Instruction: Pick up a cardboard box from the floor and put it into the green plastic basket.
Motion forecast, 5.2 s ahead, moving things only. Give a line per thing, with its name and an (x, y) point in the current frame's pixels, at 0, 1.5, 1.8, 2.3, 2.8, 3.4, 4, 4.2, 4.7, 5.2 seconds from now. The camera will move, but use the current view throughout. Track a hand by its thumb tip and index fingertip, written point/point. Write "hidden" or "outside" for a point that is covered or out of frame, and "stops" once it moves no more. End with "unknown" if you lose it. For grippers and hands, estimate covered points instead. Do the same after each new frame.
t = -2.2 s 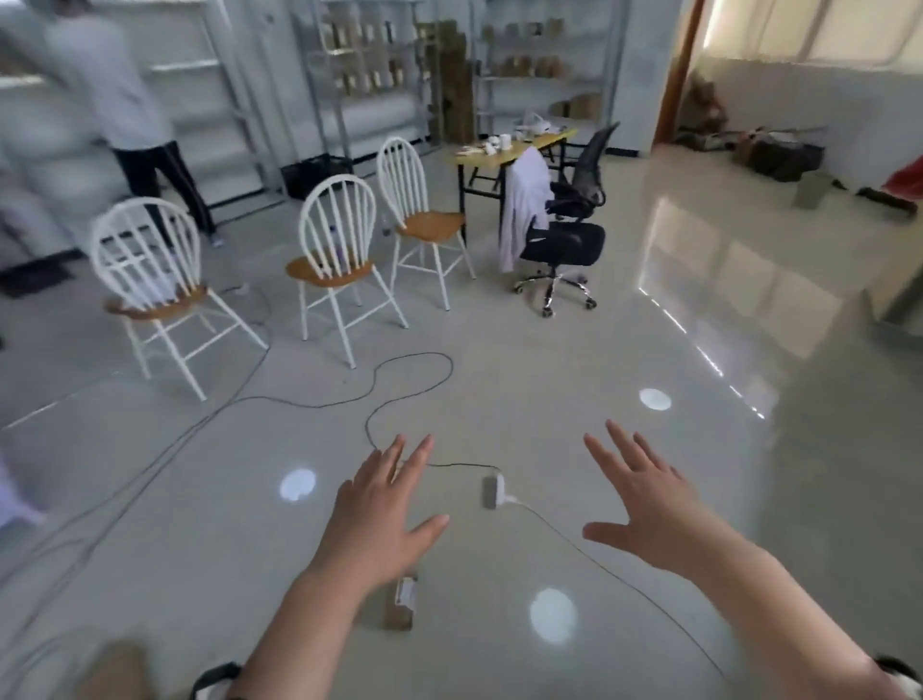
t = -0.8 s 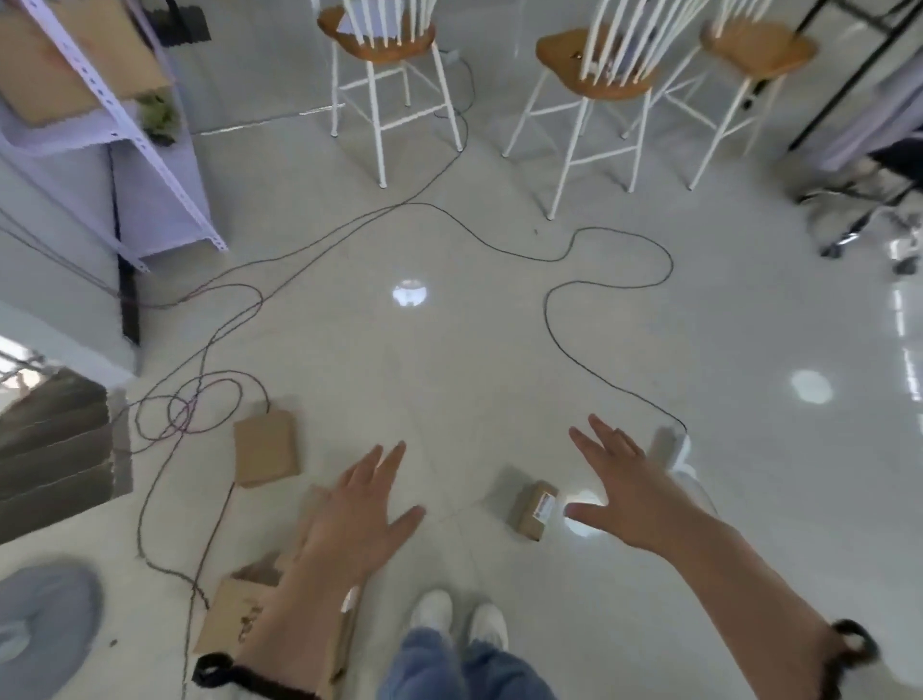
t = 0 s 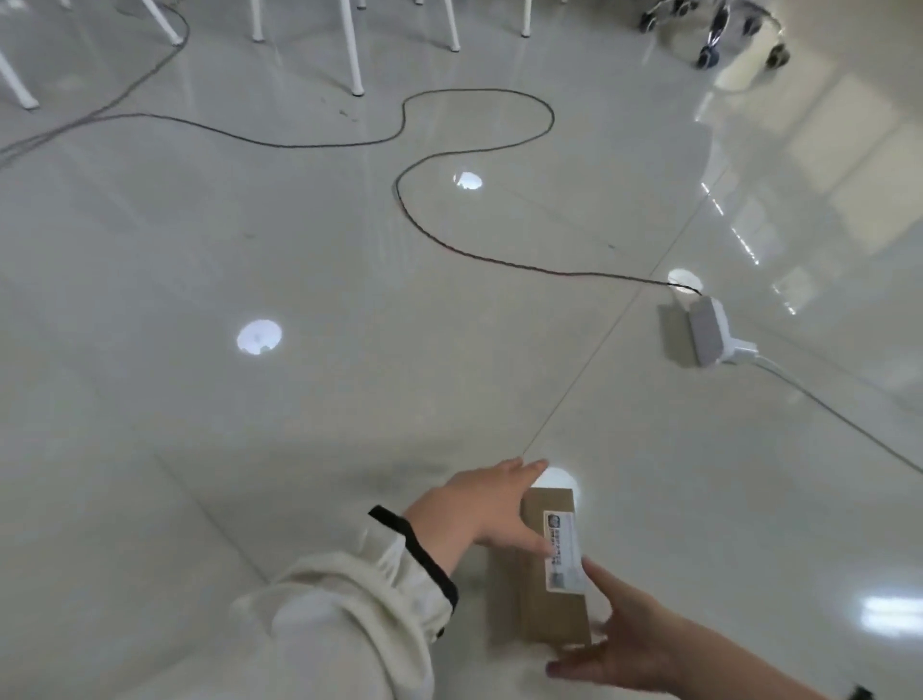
small cardboard box with black handwriting on its label: (554, 566) (505, 512) (523, 419) hidden hidden hidden hidden hidden hidden hidden
left hand: (554, 553)/(547, 451) (452, 515)/(460, 489) (427, 436)/(400, 345) unknown
right hand: (568, 557)/(581, 573) (567, 537)/(544, 501) (649, 469)/(592, 406) unknown

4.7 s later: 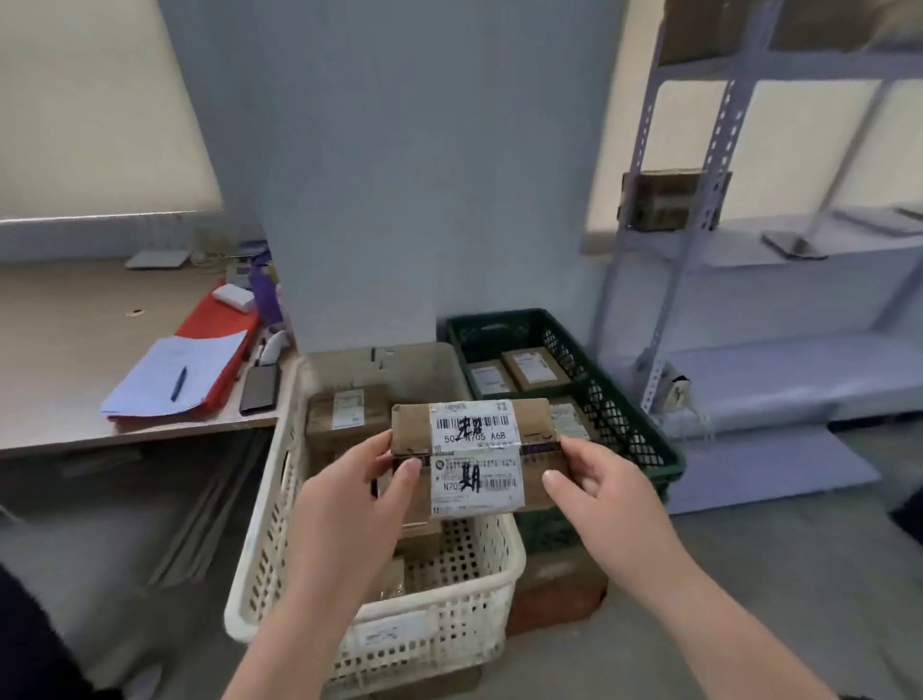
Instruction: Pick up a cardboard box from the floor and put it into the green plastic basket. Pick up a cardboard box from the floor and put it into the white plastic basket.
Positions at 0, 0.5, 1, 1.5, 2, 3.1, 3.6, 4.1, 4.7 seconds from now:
small cardboard box with black handwriting on its label: (476, 458) (528, 384) (544, 330) (486, 344) (485, 362) (533, 274) hidden hidden hidden
left hand: (413, 459)/(402, 422) (493, 368)/(491, 357) (521, 319)/(514, 313) (471, 342)/(471, 341) (468, 358)/(462, 359) (503, 274)/(470, 250) (488, 375)/(415, 369) unknown
right hand: (541, 472)/(530, 433) (566, 387)/(559, 365) (577, 321)/(570, 317) (504, 332)/(505, 337) (501, 355)/(506, 357) (525, 279)/(510, 247) (508, 385)/(443, 342) unknown

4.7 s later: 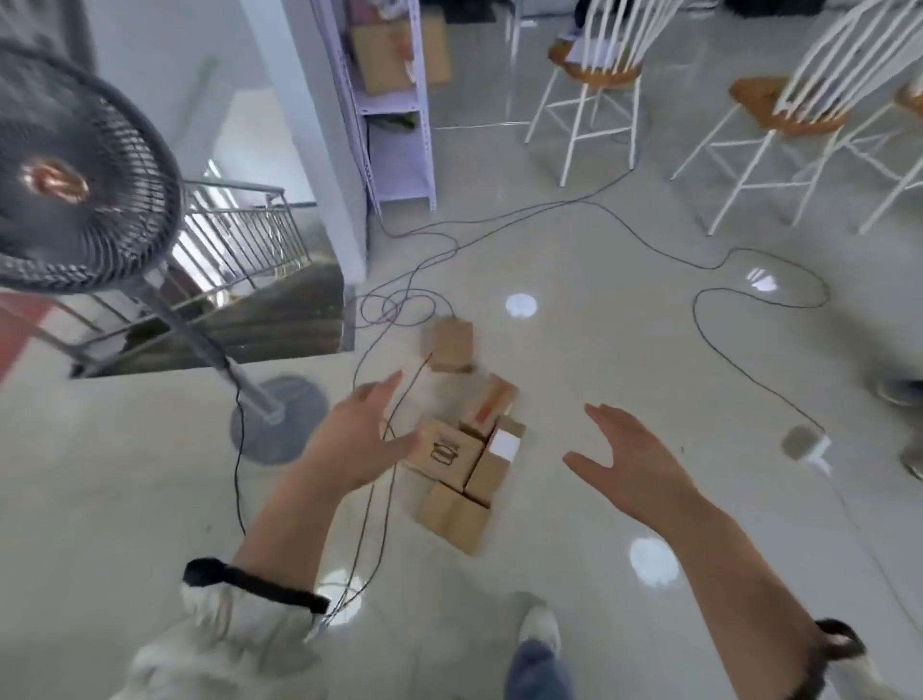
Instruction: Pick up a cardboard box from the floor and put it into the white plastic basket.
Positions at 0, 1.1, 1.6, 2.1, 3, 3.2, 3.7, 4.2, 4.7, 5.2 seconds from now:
long taped cardboard box with a small white label: (495, 460) (530, 473) (548, 489) (552, 496) (548, 458) (551, 429) (604, 225) (744, 101) outside hidden
left hand: (423, 432)/(400, 367) (519, 512)/(507, 474) (521, 506)/(518, 485) (537, 456)/(530, 450) (515, 457)/(514, 450) (515, 429)/(517, 425) (504, 233)/(498, 210) (577, 108)/(581, 66) outside unknown
right hand: (566, 451)/(586, 400) (529, 449)/(526, 428) (535, 452)/(544, 427) (568, 527)/(558, 537) (585, 479)/(589, 460) (595, 454)/(597, 432) (710, 268)/(718, 209) (897, 198)/outside unknown

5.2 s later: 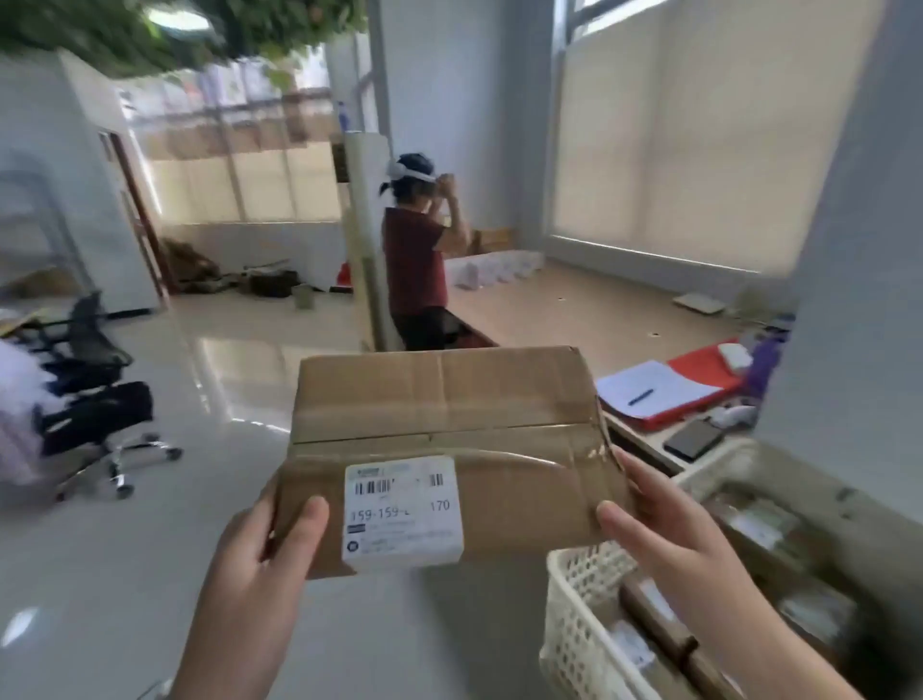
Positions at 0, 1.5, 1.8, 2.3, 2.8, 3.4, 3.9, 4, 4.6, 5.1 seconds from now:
long taped cardboard box with a small white label: (450, 459) (754, 595) (751, 590) (751, 584) (749, 590) (749, 590) (749, 590) hidden hidden hidden
left hand: (323, 496)/(327, 469) (708, 555)/(685, 530) (716, 556)/(699, 546) (709, 556)/(694, 535) (777, 501)/(779, 466) (744, 527)/(734, 468) outside/(333, 635) outside unknown
right hand: (600, 526)/(586, 458) (802, 640)/(835, 660) (792, 637)/(830, 652) (795, 621)/(842, 646) (812, 555)/(884, 521) (838, 590)/(873, 500) (476, 665)/(461, 546) outside/(386, 587) outside outside

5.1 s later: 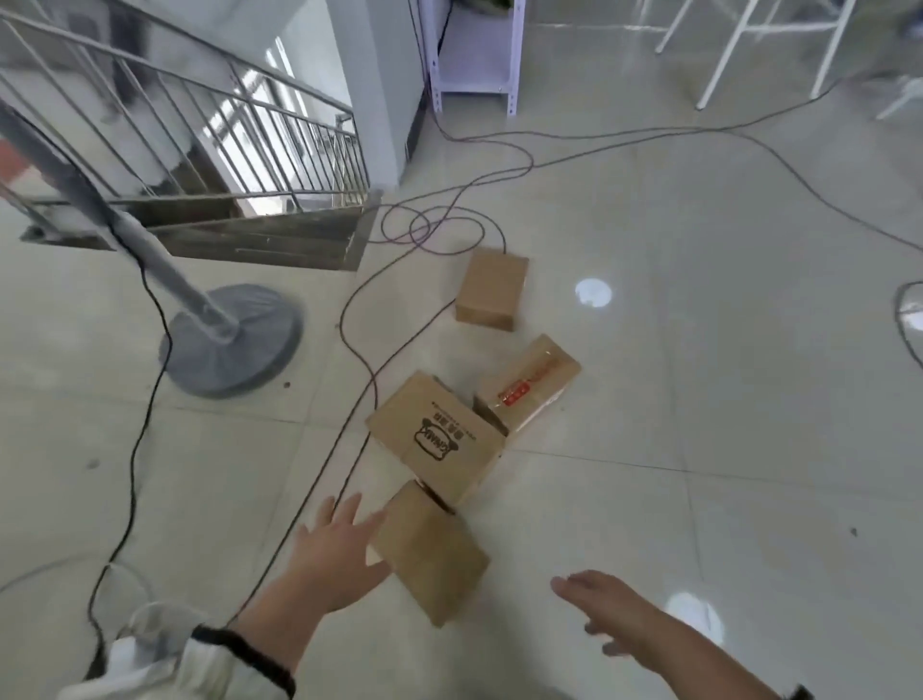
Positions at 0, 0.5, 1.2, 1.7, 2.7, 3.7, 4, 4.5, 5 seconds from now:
cardboard box with a label marked 1186: (430, 551) (437, 564) (476, 493) (483, 515) (478, 516) (474, 495) (473, 327) hidden hidden
left hand: (395, 559)/(387, 494) (434, 528)/(416, 468) (441, 509)/(418, 483) (438, 547)/(430, 542) (453, 532)/(453, 508) (445, 522)/(447, 493) (387, 398)/(405, 323) unknown
right hand: (552, 587)/(571, 591) (482, 538)/(482, 574) (519, 519)/(526, 478) (523, 567)/(525, 554) (499, 547)/(503, 523) (498, 536)/(486, 508) (544, 459)/(522, 357) unknown

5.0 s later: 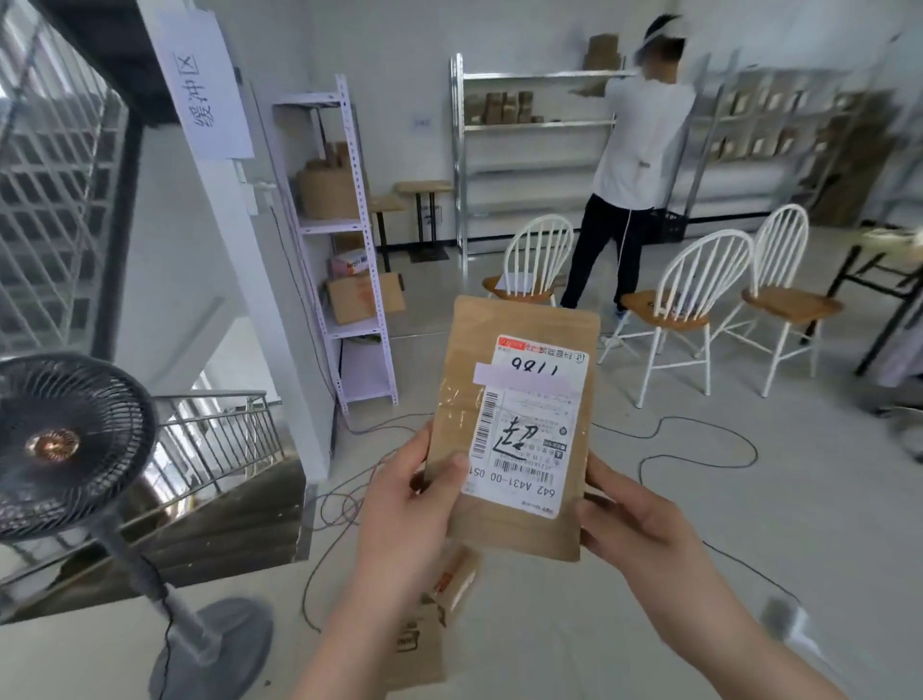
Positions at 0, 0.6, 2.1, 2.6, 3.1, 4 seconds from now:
cardboard box with a label marked 1186: (512, 427) outside hidden hidden hidden hidden
left hand: (463, 457)/(475, 416) outside unknown
right hand: (579, 509)/(546, 445) outside unknown

